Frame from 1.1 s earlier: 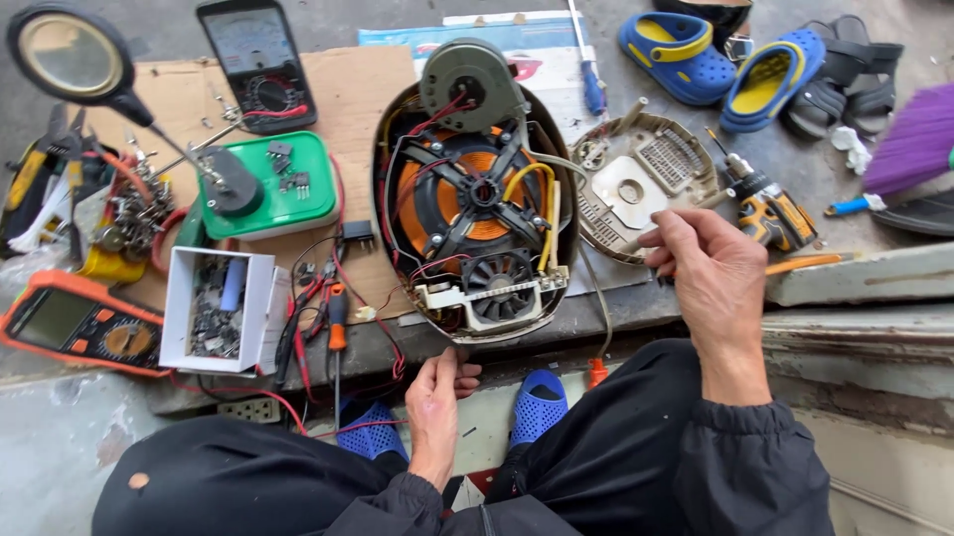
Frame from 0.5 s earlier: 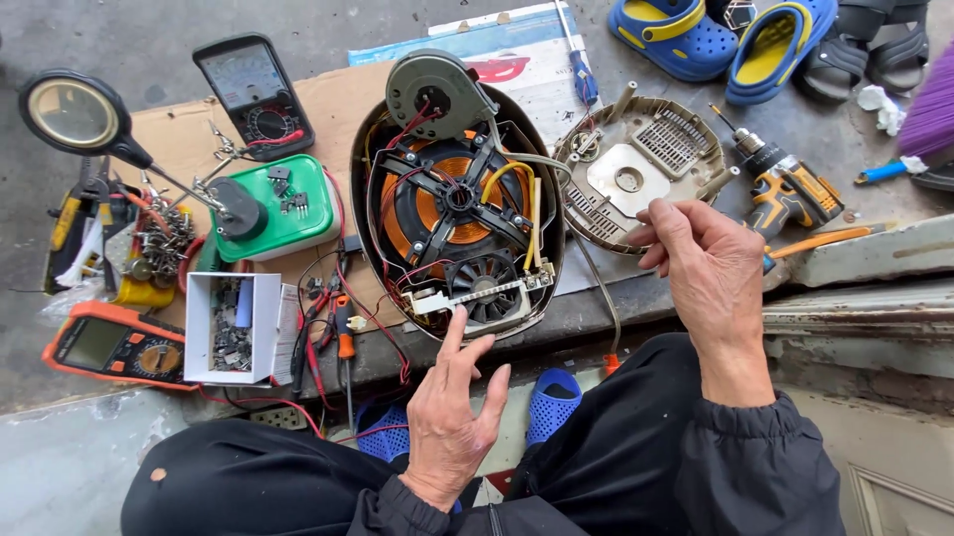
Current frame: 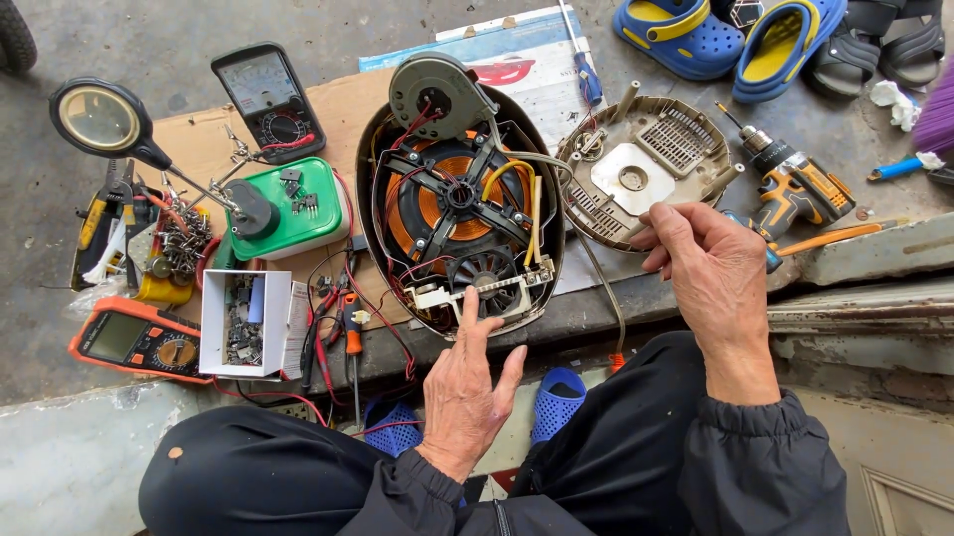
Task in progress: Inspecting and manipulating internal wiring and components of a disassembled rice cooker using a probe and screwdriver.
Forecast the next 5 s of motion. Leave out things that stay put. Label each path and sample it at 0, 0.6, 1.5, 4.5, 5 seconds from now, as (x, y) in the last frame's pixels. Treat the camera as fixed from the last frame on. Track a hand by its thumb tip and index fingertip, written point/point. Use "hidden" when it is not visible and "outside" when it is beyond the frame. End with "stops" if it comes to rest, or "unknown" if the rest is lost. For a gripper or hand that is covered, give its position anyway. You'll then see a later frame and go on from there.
left hand: (518, 356)/(497, 323) (529, 372)/(518, 343) (522, 368)/(515, 336) unknown
right hand: (660, 211)/(643, 223) (655, 211)/(638, 224) (649, 210)/(632, 222) (567, 102)/(560, 104) (567, 116)/(564, 121)

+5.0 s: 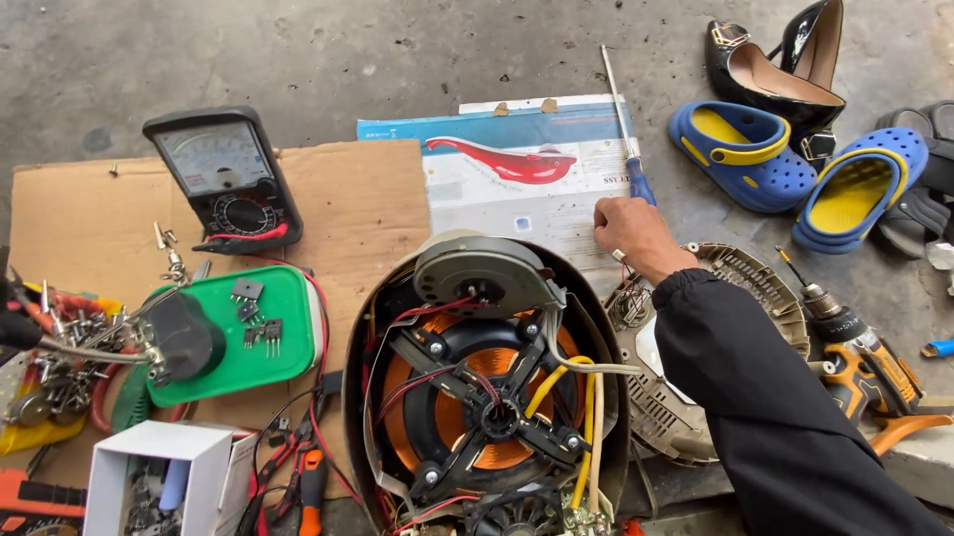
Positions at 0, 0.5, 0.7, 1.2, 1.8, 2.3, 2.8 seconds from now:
small metal screw: (599, 229) (715, 286) outside outside outside outside outside
right hand: (601, 229)/(597, 231) (713, 265)/(718, 262) outside outside outside outside outside

